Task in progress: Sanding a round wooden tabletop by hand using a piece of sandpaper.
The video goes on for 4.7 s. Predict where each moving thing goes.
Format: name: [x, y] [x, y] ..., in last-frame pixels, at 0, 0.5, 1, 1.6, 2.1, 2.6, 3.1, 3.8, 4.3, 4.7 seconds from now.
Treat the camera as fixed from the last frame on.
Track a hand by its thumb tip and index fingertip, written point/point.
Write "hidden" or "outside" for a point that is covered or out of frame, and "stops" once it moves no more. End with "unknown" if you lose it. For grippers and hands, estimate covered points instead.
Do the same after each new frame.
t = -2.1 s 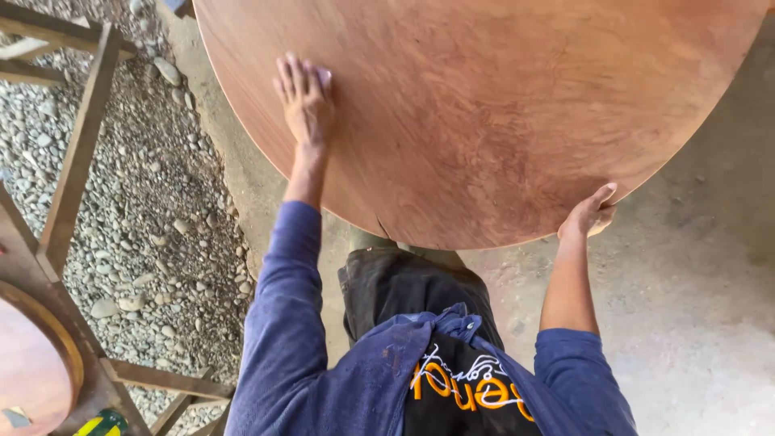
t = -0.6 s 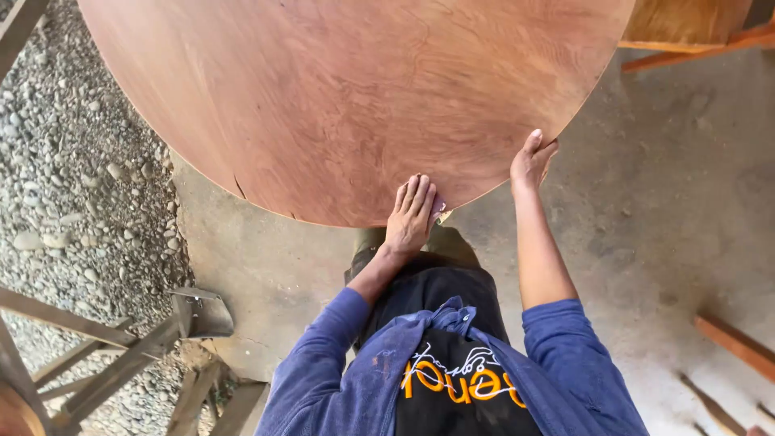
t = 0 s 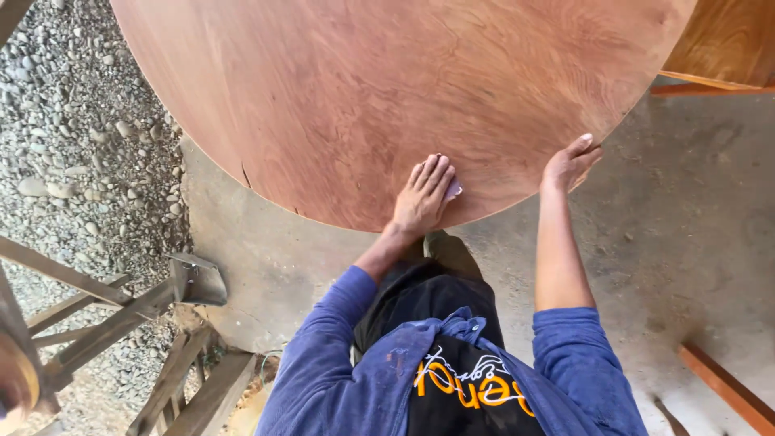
small purple piece of sandpaper: [447, 187] [427, 98] outside [475, 62] [495, 81] outside outside outside outside outside
left hand: [450, 188]/[444, 163] [415, 96]/[412, 69] [388, 9]/outside [477, 66]/[466, 37] [504, 88]/[488, 68] [466, 14]/outside outside outside outside outside
right hand: [588, 134]/[588, 139] [619, 110]/[614, 123] [615, 108]/[612, 123] [604, 110]/[604, 120] [597, 97]/[597, 106] [623, 14]/[690, 2] outside outside [725, 85]/[711, 95] [754, 85]/[735, 97]

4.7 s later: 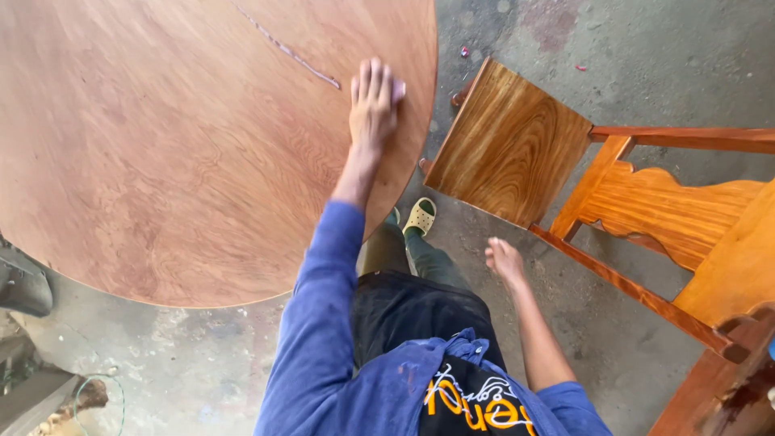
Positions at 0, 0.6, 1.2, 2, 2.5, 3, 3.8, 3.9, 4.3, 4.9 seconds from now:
small purple piece of sandpaper: [391, 88] [382, 37] [338, 189] [270, 29] outside [352, 49] [418, 88] [416, 82] [373, 21] [390, 59]
left hand: [395, 90]/[384, 67] [387, 37]/[377, 20] [342, 197]/[332, 171] [277, 26]/[249, 12] outside [352, 48]/[337, 34] [419, 80]/[403, 65] [413, 73]/[399, 60] [378, 17]/[362, 2] [393, 57]/[374, 38]
right hand: [492, 238]/[486, 241] [439, 172]/[428, 174] [362, 171]/[367, 138] outside outside outside outside outside outside outside

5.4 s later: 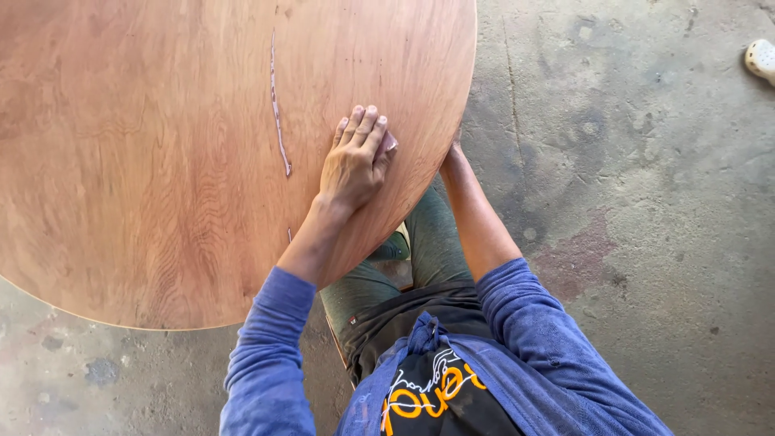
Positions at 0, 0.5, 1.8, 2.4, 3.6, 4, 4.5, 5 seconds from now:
small purple piece of sandpaper: [381, 143] [386, 146] [357, 256] [384, 230] [412, 189] [440, 135] [391, 205] [361, 220]
left hand: [389, 152]/[381, 121] [394, 154]/[383, 122] [366, 260]/[361, 227] [397, 230]/[393, 199] [418, 189]/[415, 159] [443, 143]/[441, 114] [400, 202]/[394, 171] [371, 213]/[362, 184]
right hand: [455, 103]/[424, 98] [458, 107]/[427, 100] [454, 118]/[432, 116] [460, 109]/[430, 106] [457, 117]/[434, 110] [455, 119]/[435, 114] [453, 126]/[434, 119] [454, 111]/[432, 106]

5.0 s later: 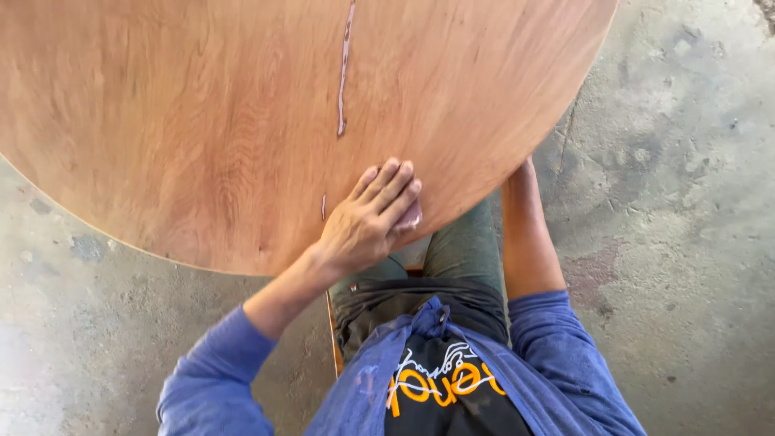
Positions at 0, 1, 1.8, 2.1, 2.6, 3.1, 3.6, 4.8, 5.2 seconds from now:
small purple piece of sandpaper: [406, 211] [443, 17] [405, 98] [404, 56] [384, 136] [383, 103] [407, 44] [433, 29] [439, 52]
left hand: [418, 206]/[419, 171] [451, 32]/outside [414, 99]/[409, 61] [415, 55]/[407, 21] [382, 147]/[385, 107] [389, 111]/[385, 74] [417, 42]/[409, 4] [438, 38]/outside [448, 55]/[446, 18]

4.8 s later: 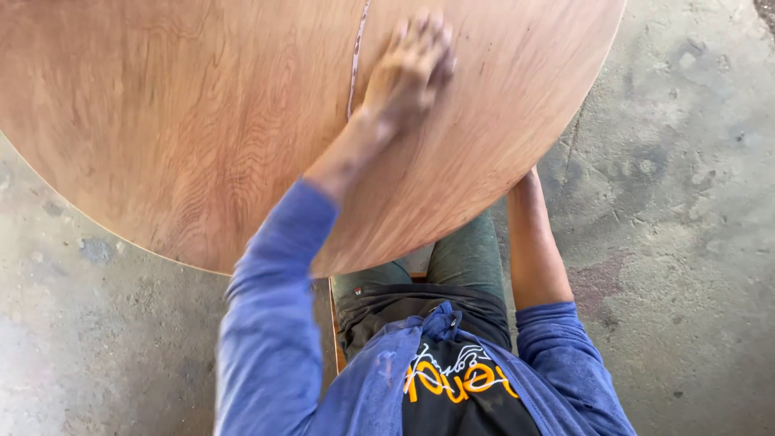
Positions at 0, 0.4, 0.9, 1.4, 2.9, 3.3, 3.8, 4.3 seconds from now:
small purple piece of sandpaper: [440, 65] [445, 87] [425, 172] [418, 205] [503, 122] [449, 226] [457, 220] [510, 173]
left hand: [444, 74]/[441, 38] [455, 90]/[452, 55] [427, 164]/[437, 131] [423, 197]/[432, 169] [510, 123]/[518, 94] [458, 226]/[466, 190] [464, 220]/[474, 190] [516, 177]/[523, 146]
right hand: [523, 123]/[504, 110] [517, 125]/[501, 112] [517, 128]/[499, 115] [513, 117]/[496, 105] [512, 96]/[501, 74] [524, 106]/[514, 84] [533, 97]/[519, 70] [551, 116]/[534, 90]

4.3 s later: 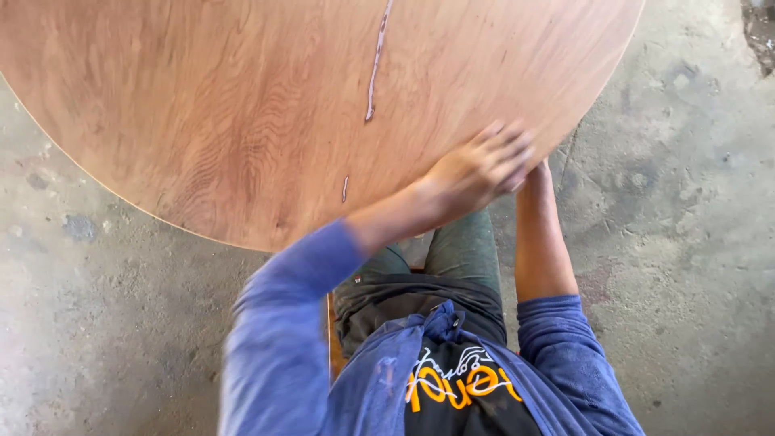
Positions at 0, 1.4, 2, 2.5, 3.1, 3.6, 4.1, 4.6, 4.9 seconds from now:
small purple piece of sandpaper: [512, 174] [359, 213] [344, 189] [358, 107] [365, 18] outside [354, 158] [368, 223] [430, 75]
left hand: [518, 179]/[526, 149] [365, 214]/[369, 181] [348, 189]/[353, 156] [366, 112]/[365, 76] [375, 27]/outside [341, 96]/[348, 59] [354, 155]/[363, 126] [370, 215]/[379, 186] [439, 87]/[439, 59]
right hand: [552, 124]/[538, 98] [533, 135]/[515, 114] [537, 101]/[520, 90] [581, 119]/[562, 96] [504, 71]/[545, 27] [514, 27]/outside [484, 60]/[527, 13] [471, 110]/[503, 59] [468, 111]/[500, 60]

